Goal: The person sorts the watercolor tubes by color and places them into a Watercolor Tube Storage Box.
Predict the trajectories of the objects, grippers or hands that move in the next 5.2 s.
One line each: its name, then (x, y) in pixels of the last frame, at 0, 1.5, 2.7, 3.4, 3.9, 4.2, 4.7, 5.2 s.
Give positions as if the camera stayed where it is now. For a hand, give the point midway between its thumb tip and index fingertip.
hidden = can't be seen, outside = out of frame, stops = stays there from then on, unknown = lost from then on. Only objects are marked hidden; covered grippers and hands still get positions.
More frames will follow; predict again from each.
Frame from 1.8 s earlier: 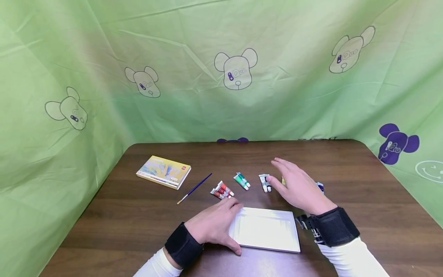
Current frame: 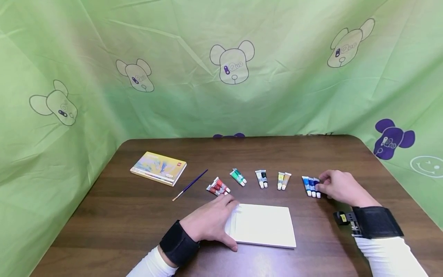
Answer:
purple watercolor tube: (318, 187) (324, 185) (312, 179) (284, 205) (284, 216) stops
right hand: (325, 185) (337, 192) (319, 186) (292, 211) (289, 218) (290, 224) (292, 227) (290, 228)

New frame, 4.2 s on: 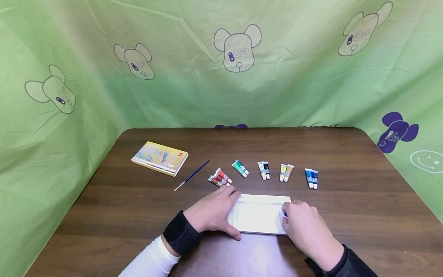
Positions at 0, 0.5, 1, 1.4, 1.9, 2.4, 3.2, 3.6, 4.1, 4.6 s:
right hand: (292, 219) (294, 222) (292, 223) (291, 224) (288, 222) (290, 220) (292, 213) (289, 215) (290, 217) (292, 204)

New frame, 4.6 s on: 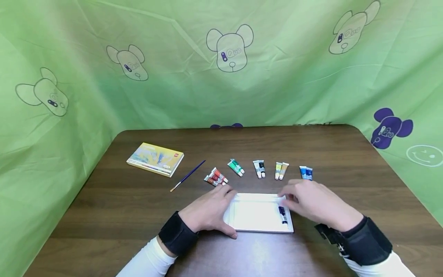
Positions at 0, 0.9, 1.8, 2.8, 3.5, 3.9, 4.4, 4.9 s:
dark blue watercolor tube: (309, 175) (310, 175) (312, 173) (289, 181) (276, 207) stops
right hand: (286, 202) (316, 175) (323, 178) (297, 184) (281, 208) (279, 212) (279, 217) (280, 217)

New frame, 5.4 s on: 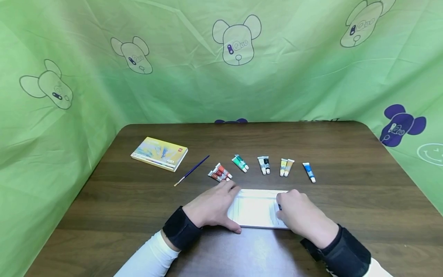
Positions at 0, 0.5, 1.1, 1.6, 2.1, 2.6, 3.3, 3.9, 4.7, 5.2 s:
light blue watercolor tube: (309, 172) (309, 172) (309, 172) (309, 172) (309, 172) (309, 171) (308, 171) (306, 168) (306, 171) (300, 175)
right hand: (285, 213) (283, 212) (284, 211) (285, 210) (285, 208) (306, 178) (316, 173) (314, 170) (313, 174) (306, 178)

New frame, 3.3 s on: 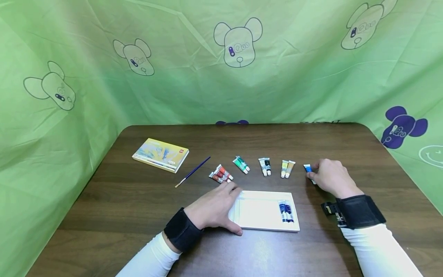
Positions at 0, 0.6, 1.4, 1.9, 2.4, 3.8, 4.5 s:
light blue watercolor tube: (309, 172) (307, 169) (307, 172) (301, 176) (290, 181) (275, 206) (275, 210)
right hand: (317, 175) (315, 172) (314, 175) (307, 179) (296, 184) (279, 206) (278, 214)

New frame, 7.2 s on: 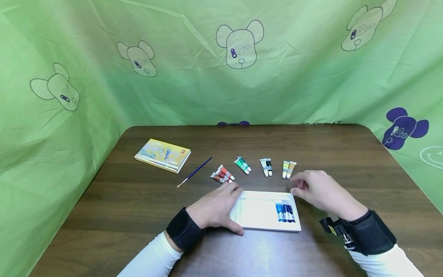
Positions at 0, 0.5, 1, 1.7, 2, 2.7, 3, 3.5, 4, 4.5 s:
right hand: (296, 189) (289, 203) (292, 202) (292, 199) (299, 178) (300, 172) (302, 172) (301, 172) (303, 174) (303, 176)

